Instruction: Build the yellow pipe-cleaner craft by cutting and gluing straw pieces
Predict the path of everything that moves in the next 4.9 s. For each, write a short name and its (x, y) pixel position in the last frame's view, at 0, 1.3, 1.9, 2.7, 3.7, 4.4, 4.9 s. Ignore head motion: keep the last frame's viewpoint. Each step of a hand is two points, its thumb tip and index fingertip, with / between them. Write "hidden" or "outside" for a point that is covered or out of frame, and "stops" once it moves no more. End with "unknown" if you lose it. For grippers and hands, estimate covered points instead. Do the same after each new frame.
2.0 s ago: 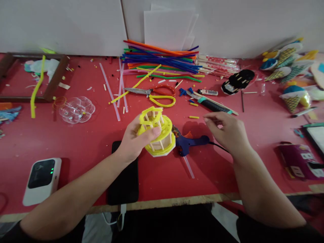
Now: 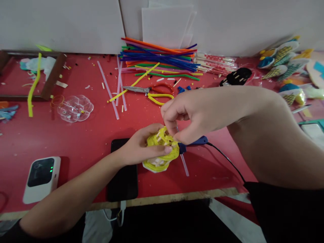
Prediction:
yellow tiered pipe-cleaner craft: (160, 148) (161, 149) (161, 149) (162, 149) (162, 150) (158, 130) (155, 130)
blue hot glue gun: (184, 146) (184, 146) (184, 146) (184, 146) (184, 146) (184, 146) (196, 128)
left hand: (175, 152)/(173, 141) (175, 154)/(171, 140) (175, 155)/(172, 139) (176, 157)/(172, 142) (177, 157)/(172, 143) (156, 123)/(159, 120) (165, 140)/(161, 118)
right hand: (176, 137)/(179, 140) (175, 142)/(176, 143) (176, 142)/(177, 146) (176, 142)/(173, 143) (175, 144)/(174, 146) (199, 141)/(188, 130) (204, 137)/(196, 124)

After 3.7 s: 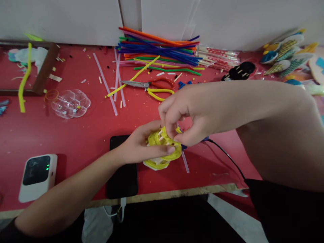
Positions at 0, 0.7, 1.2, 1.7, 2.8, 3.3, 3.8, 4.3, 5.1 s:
yellow tiered pipe-cleaner craft: (163, 146) (159, 126) (155, 126) (155, 126) (151, 124) (152, 124) (151, 124) (157, 128) (156, 127)
blue hot glue gun: (184, 146) (184, 146) (198, 124) (239, 120) (217, 131) (217, 132) (216, 132) (216, 129) (217, 126)
left hand: (178, 154)/(173, 139) (157, 119)/(159, 115) (166, 137)/(162, 113) (166, 136)/(160, 117) (163, 133)/(158, 116) (165, 134)/(160, 117) (165, 134)/(159, 116) (165, 138)/(165, 120) (162, 134)/(163, 118)
right hand: (176, 140)/(175, 143) (199, 137)/(188, 127) (204, 133)/(197, 120) (209, 128)/(209, 122) (204, 139)/(200, 137) (208, 139)/(202, 138) (205, 138)/(202, 136) unknown

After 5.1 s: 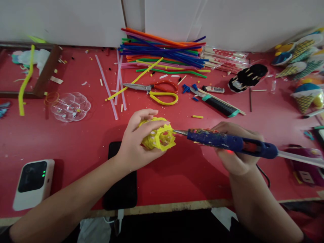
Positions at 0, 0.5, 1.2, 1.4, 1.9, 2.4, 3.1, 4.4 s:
yellow tiered pipe-cleaner craft: (157, 134) (156, 133) (154, 129) (154, 130) (156, 131) (159, 135) (159, 136) (162, 143)
blue hot glue gun: (229, 142) (232, 129) (249, 143) stops
short yellow pipe-cleaner piece: (197, 117) (197, 117) (197, 117) (197, 117) (188, 116) (178, 136) (176, 137) (178, 145)
left hand: (164, 142)/(166, 125) (164, 141)/(163, 123) (162, 138)/(158, 120) (162, 138)/(158, 121) (164, 139)/(161, 122) (171, 142)/(167, 126) (172, 143)/(168, 127) (175, 159)/(173, 133)
right hand: (217, 146)/(214, 145) (220, 136)/(220, 127) (265, 125)/(244, 118) (212, 118)/(205, 115) (191, 120)/(190, 124) (179, 138)/(181, 143) (177, 138)/(180, 144) (176, 164)/(176, 133)

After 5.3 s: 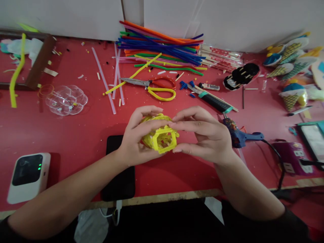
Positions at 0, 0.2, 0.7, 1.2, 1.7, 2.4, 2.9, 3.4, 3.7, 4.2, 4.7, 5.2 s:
yellow tiered pipe-cleaner craft: (160, 134) (160, 134) (160, 134) (155, 125) (150, 119) (145, 112) (142, 110) (140, 113) (144, 116) (153, 131) (157, 148) (160, 148)
scissors with red and yellow handles: (148, 84) (148, 84) (148, 84) (148, 84) (148, 84) (148, 84) (148, 84) (154, 88) (191, 104) (242, 145) (226, 139) (222, 136)
left hand: (171, 151)/(172, 125) (171, 152)/(171, 125) (171, 152)/(171, 126) (168, 140)/(156, 109) (133, 106)/(156, 107) (120, 102)/(147, 102) (136, 106)/(145, 94) (152, 125)/(134, 100) (153, 127)/(139, 101) (133, 112)/(161, 119) (139, 125)/(170, 132) (142, 137)/(169, 133)
right hand: (171, 152)/(167, 127) (172, 160)/(169, 123) (173, 153)/(167, 129) (200, 114)/(206, 131) (186, 108)/(191, 119) (215, 110)/(209, 110) (196, 94)/(191, 95) (165, 100)/(167, 94) (192, 121)/(196, 122) (212, 145)/(226, 149) (211, 140)/(221, 139) (213, 136)/(226, 142)

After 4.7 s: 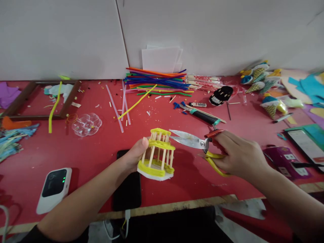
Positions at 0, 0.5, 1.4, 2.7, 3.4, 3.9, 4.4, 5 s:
yellow tiered pipe-cleaner craft: (158, 155) (160, 155) (160, 152) (165, 159) (165, 161) (165, 158) (163, 154) (165, 156)
scissors with red and yellow handles: (204, 144) (201, 143) (200, 140) (202, 141) (202, 143) (205, 133) (202, 139) (199, 140)
left hand: (144, 139)/(167, 143) (146, 146)/(167, 144) (144, 138)/(170, 146) (154, 146)/(173, 148) (155, 145)/(176, 150) (153, 153)/(171, 148) (154, 144)/(168, 142) (159, 151)/(168, 143)
right hand: (203, 149)/(213, 147) (204, 145)/(217, 150) (203, 142)/(209, 147) (209, 144)/(213, 146) (207, 141)/(212, 145) (206, 138)/(214, 143) (205, 144)/(209, 141) (205, 143)/(213, 145)

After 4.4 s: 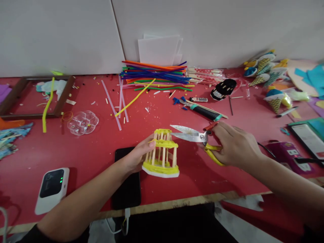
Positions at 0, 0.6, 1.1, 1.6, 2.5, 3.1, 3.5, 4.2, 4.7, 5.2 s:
yellow tiered pipe-cleaner craft: (162, 153) (165, 155) (165, 155) (164, 155) (164, 149) (164, 149) (164, 149) (168, 151) (165, 148) (166, 148)
left hand: (152, 143)/(167, 140) (157, 150)/(167, 141) (160, 152)/(168, 143) (158, 150)/(169, 142) (160, 147)/(172, 143) (172, 156)/(166, 139) (173, 155)/(167, 141) (164, 152)/(170, 140) (170, 153)/(167, 142) (166, 149)/(167, 142)
right hand: (205, 142)/(210, 138) (206, 140)/(214, 142) (207, 137)/(216, 140) (209, 138)/(216, 142) (205, 139)/(211, 138) (207, 139)/(216, 140) (208, 136)/(219, 141) (211, 136)/(219, 142) (205, 138)/(213, 138) (209, 134)/(219, 139)

